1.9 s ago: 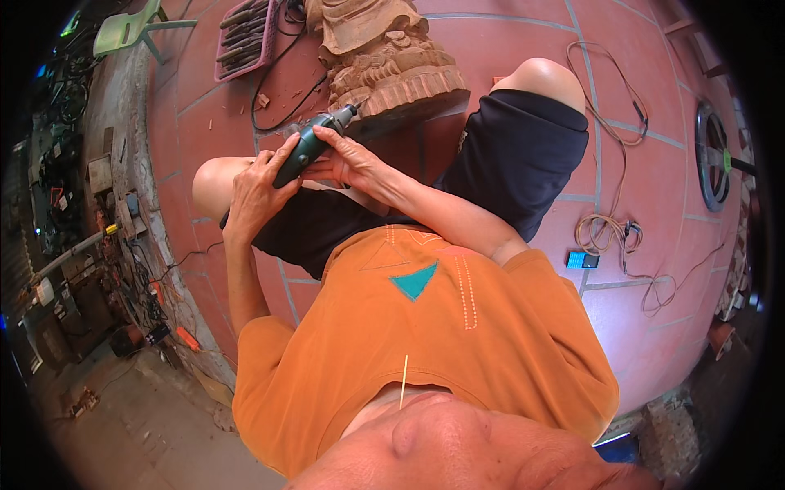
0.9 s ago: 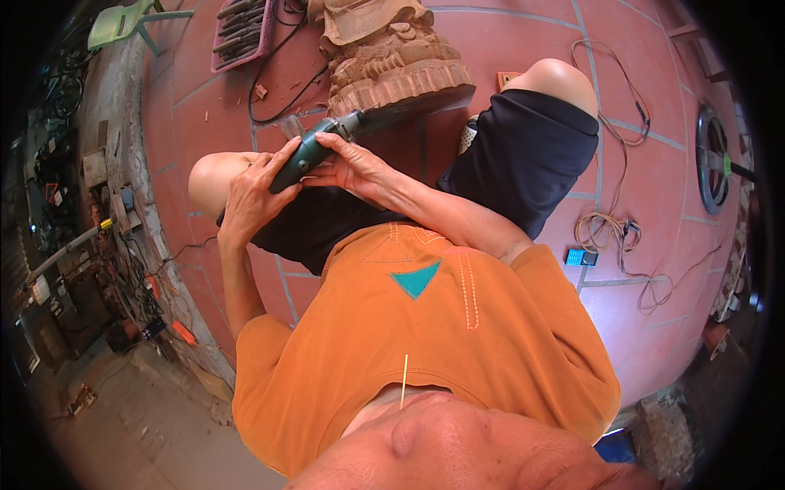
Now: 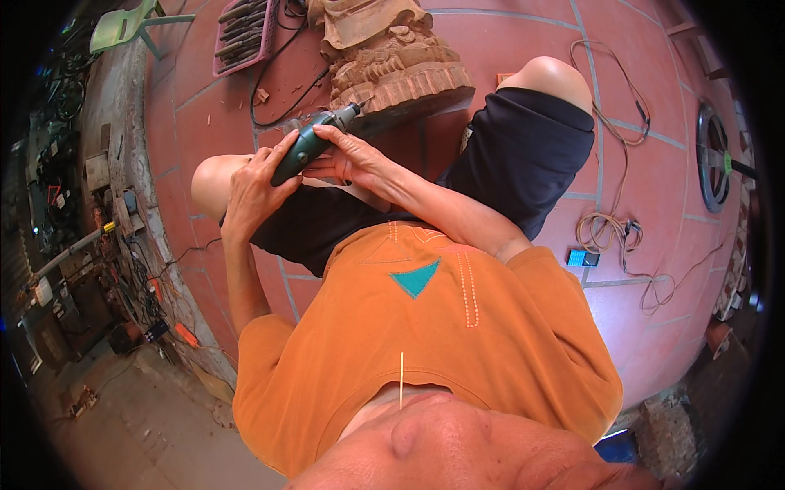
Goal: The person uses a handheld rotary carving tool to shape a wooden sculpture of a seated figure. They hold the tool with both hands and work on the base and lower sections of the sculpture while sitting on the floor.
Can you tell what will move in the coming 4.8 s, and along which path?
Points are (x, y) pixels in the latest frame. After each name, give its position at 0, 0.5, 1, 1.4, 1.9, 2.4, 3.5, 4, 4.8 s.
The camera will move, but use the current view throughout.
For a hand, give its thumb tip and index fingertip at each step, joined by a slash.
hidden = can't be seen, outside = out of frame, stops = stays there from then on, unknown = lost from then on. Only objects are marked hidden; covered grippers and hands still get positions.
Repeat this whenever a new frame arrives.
green handheld rotary carving tool: (310, 141) (312, 141) (260, 119) (308, 121) (317, 125) (319, 128) (315, 116) (318, 121) (319, 127)
left hand: (296, 178)/(296, 129) (295, 180)/(297, 130) (220, 170)/(247, 98) (266, 161)/(296, 107) (276, 160)/(302, 113) (277, 164)/(307, 115) (274, 156)/(298, 110) (277, 161)/(302, 115) (273, 163)/(302, 116)
right hand: (318, 128)/(307, 132) (318, 129)/(306, 134) (279, 106)/(247, 121) (316, 115)/(300, 117) (327, 118)/(311, 121) (329, 120)/(313, 125) (323, 107)/(309, 115) (327, 113)/(313, 119) (329, 119)/(316, 122)

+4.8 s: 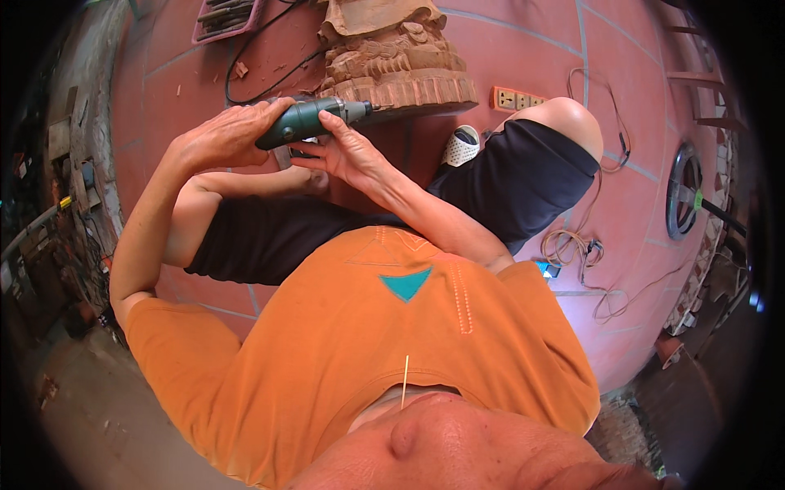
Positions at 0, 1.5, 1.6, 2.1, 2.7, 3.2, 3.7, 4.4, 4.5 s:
right hand: (323, 113)/(304, 112) (325, 110)/(308, 112) (324, 113)/(307, 114) (324, 107)/(305, 108) (324, 96)/(305, 100) (326, 105)/(307, 107) (326, 115)/(306, 116) (323, 106)/(304, 109) (322, 105)/(304, 108)

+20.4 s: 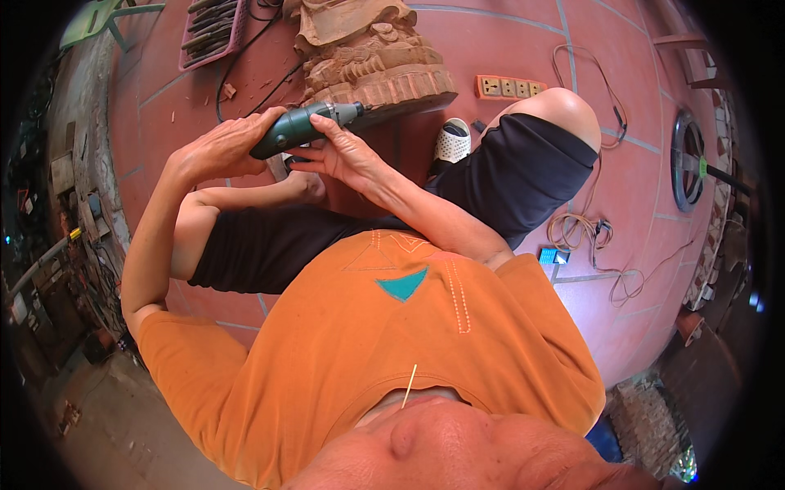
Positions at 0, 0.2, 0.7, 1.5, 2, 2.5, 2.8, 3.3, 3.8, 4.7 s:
green handheld rotary carving tool: (300, 125) (301, 125) (300, 119) (300, 116) (305, 119) (311, 115) (312, 117) (312, 117) (310, 111) (308, 103)
left hand: (253, 167)/(285, 116) (253, 166)/(284, 114) (252, 161)/(282, 110) (251, 158)/(280, 108) (255, 161)/(288, 110) (258, 156)/(293, 106) (260, 154)/(295, 106) (260, 153)/(296, 104) (259, 151)/(292, 102) (258, 143)/(290, 94)
right hand: (316, 116)/(298, 120) (316, 116)/(299, 119) (314, 110)/(298, 114) (313, 106)/(296, 112) (319, 112)/(303, 113) (325, 109)/(307, 112) (326, 108)/(308, 112) (327, 107)/(308, 112) (324, 103)/(310, 105) (322, 91)/(305, 96)

